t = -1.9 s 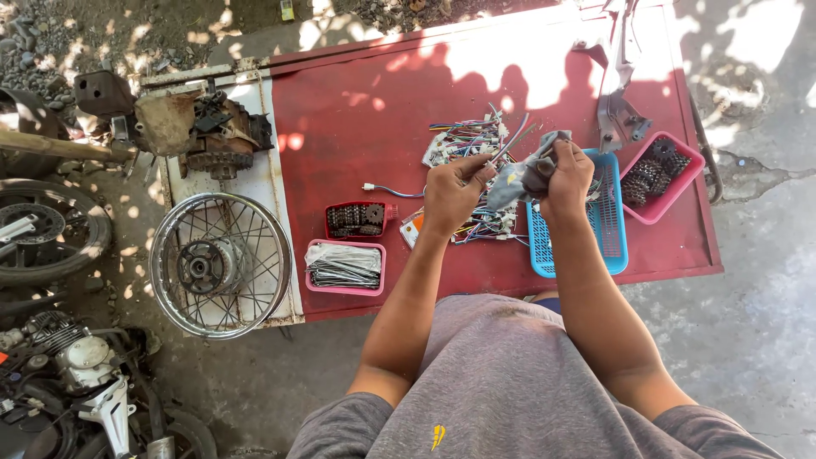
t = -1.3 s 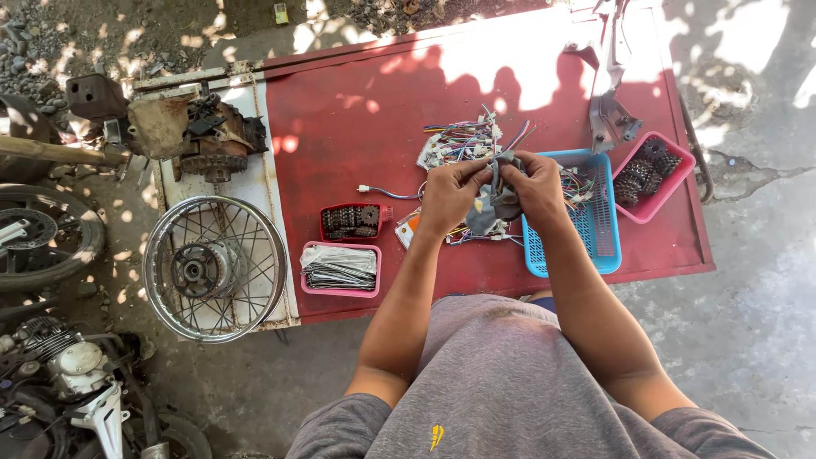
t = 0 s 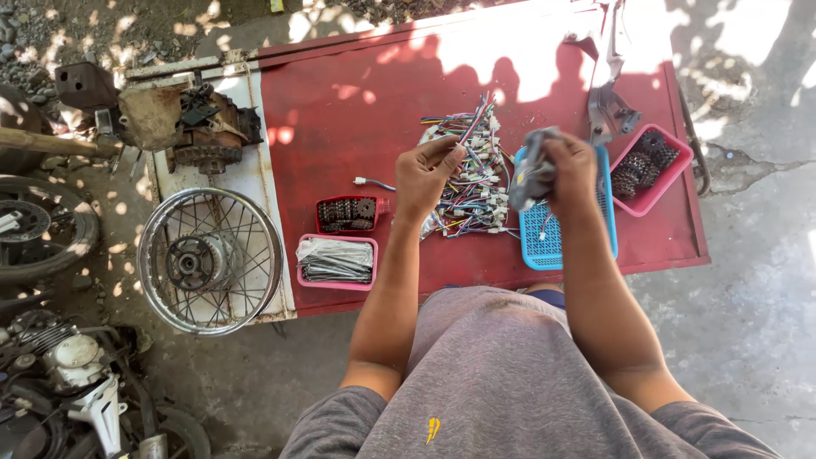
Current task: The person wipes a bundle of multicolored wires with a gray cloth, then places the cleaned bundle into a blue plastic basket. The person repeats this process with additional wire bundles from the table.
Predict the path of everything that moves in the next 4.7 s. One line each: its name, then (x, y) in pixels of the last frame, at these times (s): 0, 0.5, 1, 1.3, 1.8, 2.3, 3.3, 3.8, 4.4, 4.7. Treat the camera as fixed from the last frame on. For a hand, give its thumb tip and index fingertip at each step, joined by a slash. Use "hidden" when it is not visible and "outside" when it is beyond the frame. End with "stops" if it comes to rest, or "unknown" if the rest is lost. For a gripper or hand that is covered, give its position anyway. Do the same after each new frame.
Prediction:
gray cloth: (533, 170) (485, 196) (488, 197) (492, 195) (560, 168) (489, 183) (501, 195) (512, 182) (454, 197) (445, 209)
multicolored wire bundle with white connector: (472, 130) (503, 143) (502, 143) (498, 150) (451, 137) (469, 149) (495, 153) (497, 161) (439, 151) (434, 153)
left hand: (459, 152)/(458, 141) (477, 172)/(482, 163) (485, 169)/(480, 168) (484, 177)/(481, 180) (445, 162)/(441, 166) (466, 163)/(458, 164) (490, 184)/(485, 173) (493, 191)/(485, 183) (443, 185)/(438, 176) (430, 188)/(425, 176)
right hand: (548, 139)/(545, 143) (486, 169)/(486, 166) (495, 168)/(492, 171) (506, 164)/(504, 165) (593, 142)/(584, 147) (508, 149)/(503, 154) (492, 181)/(491, 173) (514, 154)/(510, 154) (446, 177)/(443, 173) (433, 181)/(431, 175)

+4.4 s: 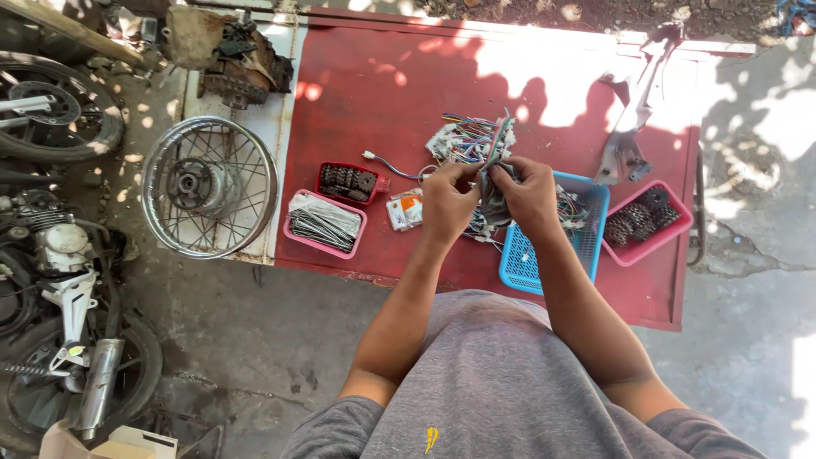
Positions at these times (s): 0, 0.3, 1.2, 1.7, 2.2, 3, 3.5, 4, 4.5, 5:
gray cloth: (493, 194) (481, 203) (483, 187) (502, 181) (480, 186) (471, 181) (498, 181) (466, 192) (471, 198) (480, 188)
multicolored wire bundle with white connector: (493, 145) (489, 145) (500, 141) (515, 137) (497, 148) (479, 146) (486, 153) (477, 148) (486, 155) (491, 145)
left hand: (488, 178)/(486, 168) (474, 177)/(474, 164) (479, 171)/(475, 168) (487, 165)/(483, 165) (468, 168)/(470, 172) (460, 175)/(461, 161) (465, 174)/(463, 158) (458, 179)/(462, 162) (462, 183)/(468, 171) (466, 177)/(473, 166)
right hand: (492, 172)/(490, 168) (478, 173)/(478, 166) (484, 156)/(480, 162) (506, 144)/(504, 151) (482, 165)/(487, 170) (470, 165)/(466, 169) (514, 142)/(507, 147) (463, 170)/(460, 163) (475, 180)/(470, 176) (481, 167)/(477, 165)

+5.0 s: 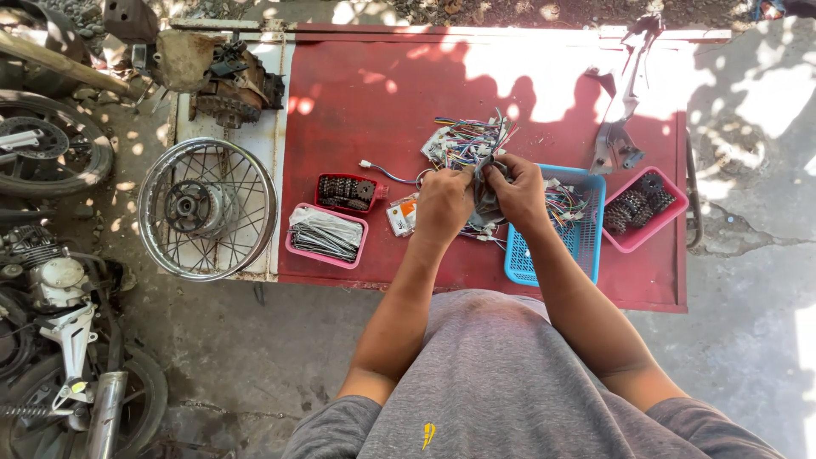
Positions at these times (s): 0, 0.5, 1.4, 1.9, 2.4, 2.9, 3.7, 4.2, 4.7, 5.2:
gray cloth: (486, 191) (518, 177) (500, 200) (523, 192) (505, 199) (517, 192) (512, 211) (586, 179) (524, 221) (539, 184)
multicolored wire bundle with white connector: (493, 148) (500, 154) (503, 148) (521, 157) (511, 146) (519, 157) (526, 154) (533, 180) (516, 196) (545, 176)
left hand: (471, 182)/(477, 170) (483, 178)/(480, 168) (490, 173)/(493, 172) (503, 182)/(502, 182) (495, 169)/(498, 179) (498, 175)/(495, 202) (504, 176)/(508, 202) (519, 198)/(518, 225) (520, 206)/(517, 224) (538, 200)/(527, 224)
right hand: (485, 170)/(481, 168) (536, 141)/(532, 145) (497, 165)/(490, 160) (529, 158)/(522, 164) (500, 163)/(493, 163) (532, 153)/(526, 155) (509, 172)/(505, 169) (639, 137)/(627, 140) (519, 183)/(515, 187) (554, 154)/(547, 158)

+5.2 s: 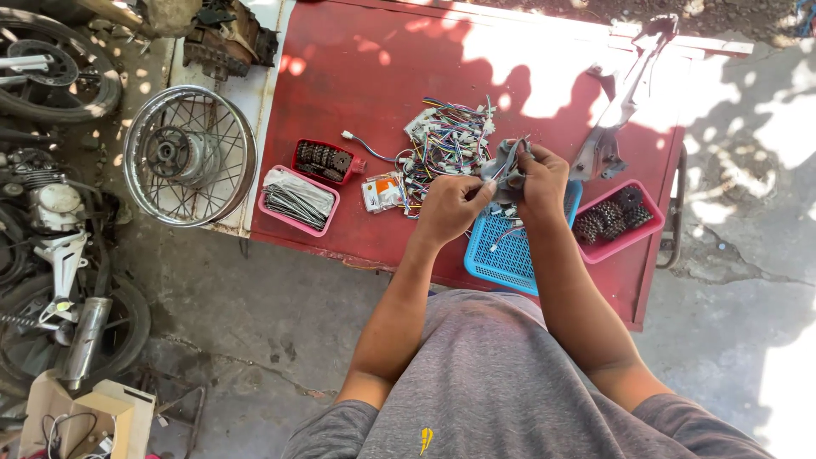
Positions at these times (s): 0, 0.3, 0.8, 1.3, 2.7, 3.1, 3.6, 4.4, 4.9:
gray cloth: (506, 172) (542, 157) (440, 170) (433, 173) (443, 190) (449, 198) (465, 179) (459, 189) (461, 175)
multicolored wire bundle with white connector: (506, 163) (452, 159) (424, 151) (424, 140) (436, 159) (438, 173) (448, 163) (455, 161) (454, 150)
left hand: (488, 184)/(477, 209) (435, 180)/(427, 207) (406, 142)/(410, 165) (420, 157)/(421, 139) (436, 164)/(437, 168) (434, 177)/(434, 186) (444, 159)/(443, 168) (452, 163)/(457, 163) (438, 145)/(438, 168)
right hand: (523, 143)/(518, 146) (601, 114)/(587, 116) (456, 131)/(442, 136) (432, 143)/(431, 145) (441, 170)/(440, 159) (440, 175)/(448, 177) (468, 151)/(464, 152) (459, 165)/(464, 168) (483, 137)/(474, 130)

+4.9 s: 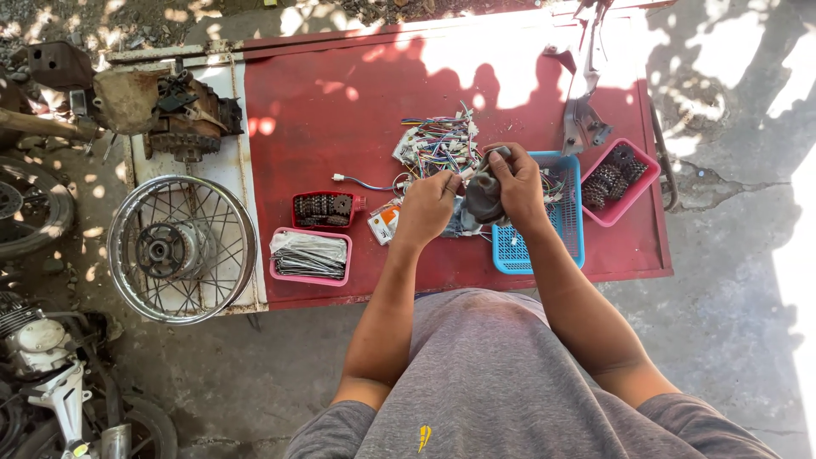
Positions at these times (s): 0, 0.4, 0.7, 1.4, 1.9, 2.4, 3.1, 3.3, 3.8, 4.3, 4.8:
gray cloth: (482, 196) (472, 208) (467, 205) (454, 207) (458, 207) (474, 199) (472, 188) (472, 192) (464, 210) (493, 232) (535, 236)
multicolored wire bundle with white connector: (469, 175) (458, 183) (456, 184) (452, 178) (452, 177) (451, 171) (461, 174) (463, 178) (442, 171) (477, 197) (529, 208)
left hand: (454, 175)/(457, 195) (458, 185)/(469, 200) (454, 187)/(460, 208) (446, 179)/(446, 206) (450, 181)/(454, 206) (433, 167)/(452, 180) (458, 186)/(468, 188) (460, 188)/(475, 187) (433, 169)/(444, 167) (468, 187)/(472, 186) (506, 206)/(498, 201)
right hand: (493, 155)/(482, 151) (460, 177)/(463, 182) (460, 171)/(456, 166) (457, 169)/(450, 178) (454, 166)/(454, 183) (523, 144)/(456, 159) (468, 167)/(465, 163) (473, 167)/(466, 185) (464, 205)/(465, 166) (497, 199)/(492, 206) (556, 205)/(549, 218)

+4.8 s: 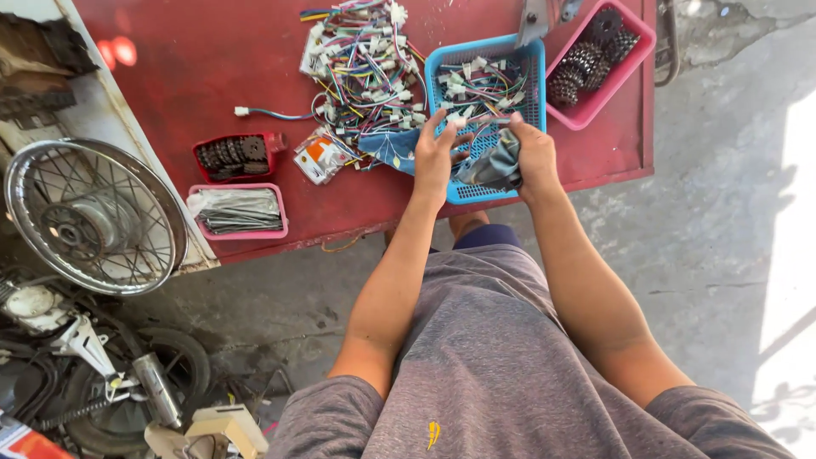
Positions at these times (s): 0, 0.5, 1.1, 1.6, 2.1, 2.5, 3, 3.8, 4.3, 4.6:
gray cloth: (491, 163) (459, 170) (399, 186) (403, 169) (393, 161) (395, 148) (374, 141) (349, 214) (341, 221) (354, 221)
multicolored wire bundle with white connector: hidden hidden hidden (396, 143) (388, 150) (361, 138) (335, 138) (317, 180) (285, 175) (283, 177)
left hand: (451, 122)/(442, 110) (444, 162)/(460, 169) (375, 173)/(377, 175) (387, 160)/(384, 143) (387, 158)/(386, 154) (361, 154)/(366, 153) (350, 163)/(351, 157) (308, 187)/(308, 177) (236, 153)/(254, 143) (233, 158)/(243, 148)
right hand: (518, 114)/(508, 135) (475, 133)/(463, 138) (410, 176)/(410, 172) (407, 153)/(408, 138) (397, 156)/(394, 148) (407, 123)/(407, 112) (390, 103)/(358, 99) (330, 189)/(322, 177) (325, 206)/(323, 197) (335, 208)/(334, 196)

